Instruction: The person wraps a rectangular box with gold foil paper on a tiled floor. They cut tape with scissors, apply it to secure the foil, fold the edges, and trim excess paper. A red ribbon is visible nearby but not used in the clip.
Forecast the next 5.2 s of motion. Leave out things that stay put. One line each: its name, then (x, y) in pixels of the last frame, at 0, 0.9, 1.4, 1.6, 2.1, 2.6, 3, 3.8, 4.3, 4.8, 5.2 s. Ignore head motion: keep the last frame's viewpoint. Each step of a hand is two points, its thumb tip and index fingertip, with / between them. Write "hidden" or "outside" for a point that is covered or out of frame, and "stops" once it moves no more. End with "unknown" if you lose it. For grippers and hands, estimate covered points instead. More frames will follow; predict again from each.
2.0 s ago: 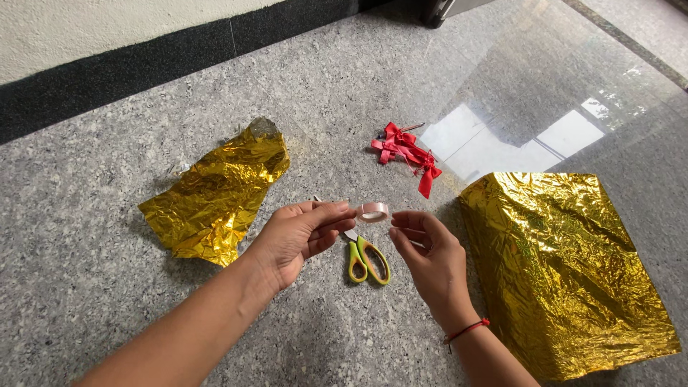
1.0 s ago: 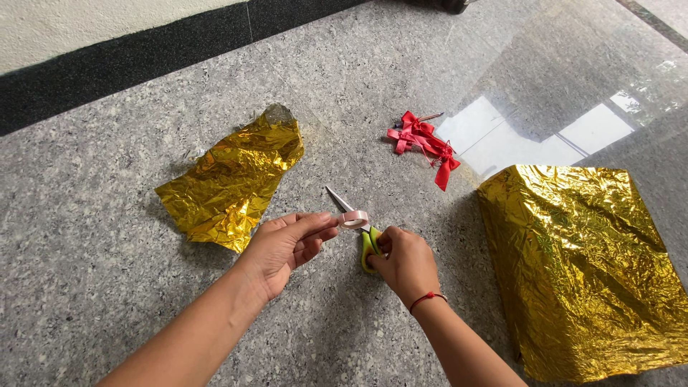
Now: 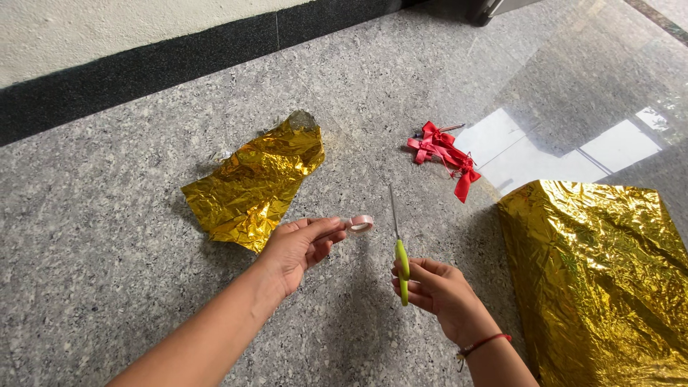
small pink tape roll: (361, 224) (355, 214) (353, 214) (355, 216) (357, 218) (357, 222) (356, 223) (354, 224) (353, 224) (351, 222) (349, 216)
green-handled scissors: (399, 247) (365, 290) (364, 296) (361, 293) (362, 286) stops
left hand: (334, 222)/(334, 226) (329, 213)/(329, 216) (330, 213)/(330, 215) (333, 215)/(332, 218) (333, 217)/(330, 221) (333, 221)/(331, 225) (333, 222)/(331, 225) (332, 223)/(330, 225) (327, 221)/(326, 225) (328, 215)/(326, 217) (327, 211)/(326, 214)
right hand: (406, 262)/(398, 266) (372, 306)/(362, 313) (371, 310)/(361, 321) (369, 306)/(358, 316) (371, 298)/(361, 310) (368, 298)/(357, 307) stops

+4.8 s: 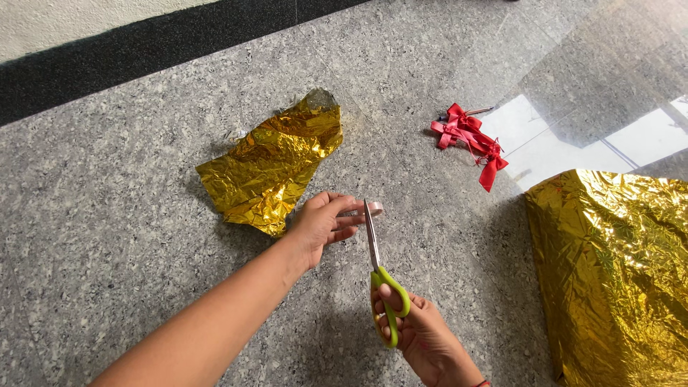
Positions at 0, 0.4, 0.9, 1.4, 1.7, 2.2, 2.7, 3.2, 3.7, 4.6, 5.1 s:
small pink tape roll: (373, 209) (371, 202) (362, 203) (357, 202) (360, 201) (361, 202) (365, 201) hidden hidden (360, 209) (360, 209)
green-handled scissors: (378, 272) (380, 272) (400, 260) (398, 241) (400, 235) (399, 241) (398, 245) (395, 253) stops
left hand: (350, 200)/(348, 203) (349, 196)/(347, 200) (343, 192)/(339, 197) (334, 191)/(333, 195) (331, 189)/(332, 193) (343, 193)/(344, 195) (353, 193)/(350, 197) (376, 197)/(372, 200) (417, 215)/(412, 214) (467, 266)/(459, 262) (482, 279)/(471, 276)
right hand: (388, 289)/(375, 294) (389, 290)/(377, 294) (395, 278)/(396, 287) (397, 269)/(410, 265) (398, 264)/(413, 258) (403, 271)/(416, 268) (412, 268)/(420, 258) (495, 277)/(490, 249) (565, 311)/(561, 282) (563, 359)/(560, 299) (563, 372)/(552, 316)

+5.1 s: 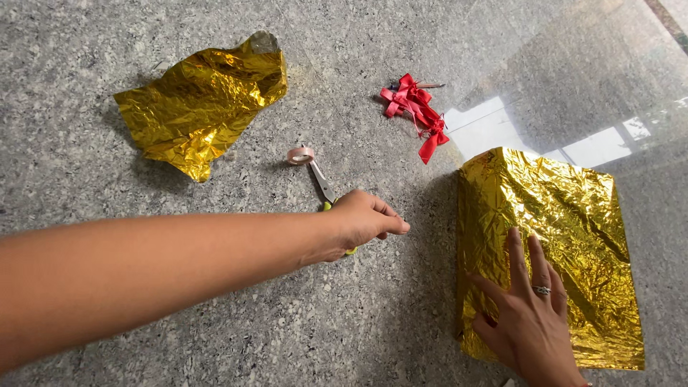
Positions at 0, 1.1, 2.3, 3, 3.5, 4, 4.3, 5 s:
left hand: (407, 231)/(399, 229) (437, 258)/(432, 262) (443, 287)/(442, 294) (452, 307)/(453, 311) (455, 321)/(459, 325) (461, 320)/(463, 328) (462, 323)/(467, 329) (468, 323)/(470, 327)
right hand: (470, 322)/(468, 272) (472, 346)/(483, 318) (466, 308)/(464, 288) (473, 334)/(474, 296) (471, 347)/(475, 298) stops

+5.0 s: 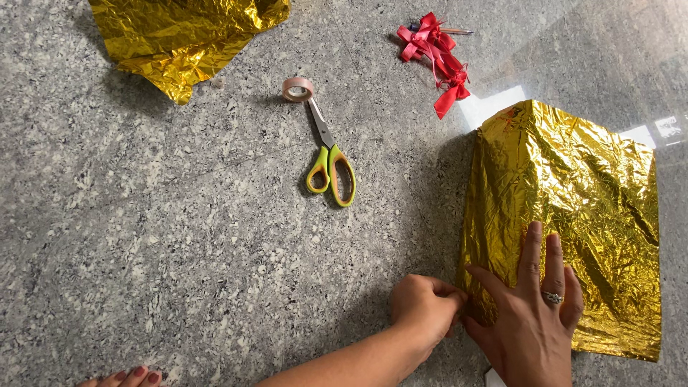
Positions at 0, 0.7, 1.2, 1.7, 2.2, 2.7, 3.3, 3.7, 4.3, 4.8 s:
left hand: (462, 296)/(464, 300) (469, 310)/(474, 302) (459, 329)/(466, 297) (445, 336)/(454, 298) (434, 299)/(436, 275) (466, 306)/(468, 299) (477, 352)/(483, 320) (468, 347)/(464, 337) (448, 316)/(446, 311) (458, 270)/(458, 270)
right hand: (464, 321)/(473, 266) (475, 316)/(474, 266) (460, 320)/(474, 267) (461, 321)/(473, 269) (462, 340)/(474, 268) (502, 355)/(516, 263) (509, 355)/(541, 268) (515, 356)/(556, 281) outside/(601, 325) (606, 380)/(633, 317)

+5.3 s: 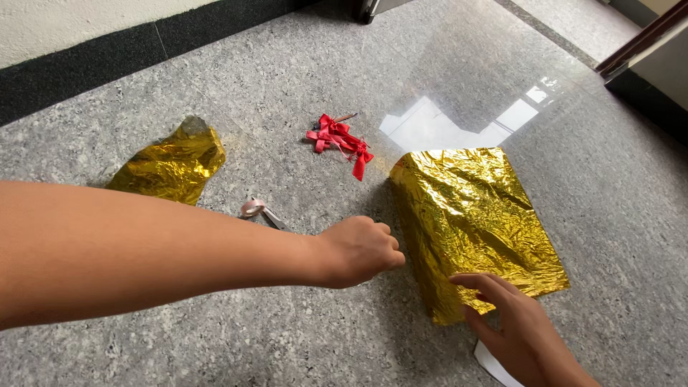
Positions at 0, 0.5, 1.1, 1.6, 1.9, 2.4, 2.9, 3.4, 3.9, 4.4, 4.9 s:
green-handled scissors: (273, 219) (273, 219) (273, 219) (292, 240) (290, 238) (289, 239) (289, 238) (297, 240) (333, 252) (388, 263) (462, 276)
left hand: (376, 261)/(380, 264) (302, 234)/(313, 224) (252, 212)/(264, 213) (256, 219)/(262, 217) (257, 220)/(254, 221) (259, 218)/(268, 213) (266, 213)/(267, 212) (268, 210)/(280, 206) (308, 195)/(322, 175) (353, 180)/(355, 162) (395, 163)/(389, 145)
right hand: (454, 307)/(448, 272) (367, 253)/(366, 236) (310, 245)/(313, 232) (286, 255)/(293, 240) (282, 262)/(292, 245) (285, 260)/(296, 246) (285, 259)/(296, 246) (291, 261)/(303, 256) (321, 274)/(333, 270) (373, 283)/(389, 279) (451, 303)/(467, 291)

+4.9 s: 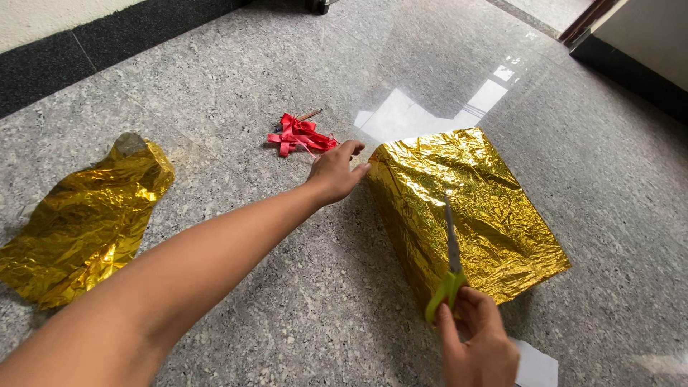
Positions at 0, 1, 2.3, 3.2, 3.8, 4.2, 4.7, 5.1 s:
green-handled scissors: (455, 273) (548, 290) (543, 240) (538, 300) (470, 367) (459, 383) outside (445, 386)
box wrapped in gold foil: (464, 217) (469, 223) (435, 198) (428, 194) stops
left hand: (367, 165)/(359, 146) (396, 149)/(389, 151) (358, 163)/(338, 159) (343, 191)/(316, 169) (358, 260)/(352, 258) (408, 291)/(413, 294) (434, 303)/(435, 304) (438, 302)/(442, 304)
right hand: (446, 309)/(462, 293) (517, 307)/(528, 308) (523, 261)/(521, 253) (506, 316)/(513, 305) (448, 384)/(449, 378) outside outside outside

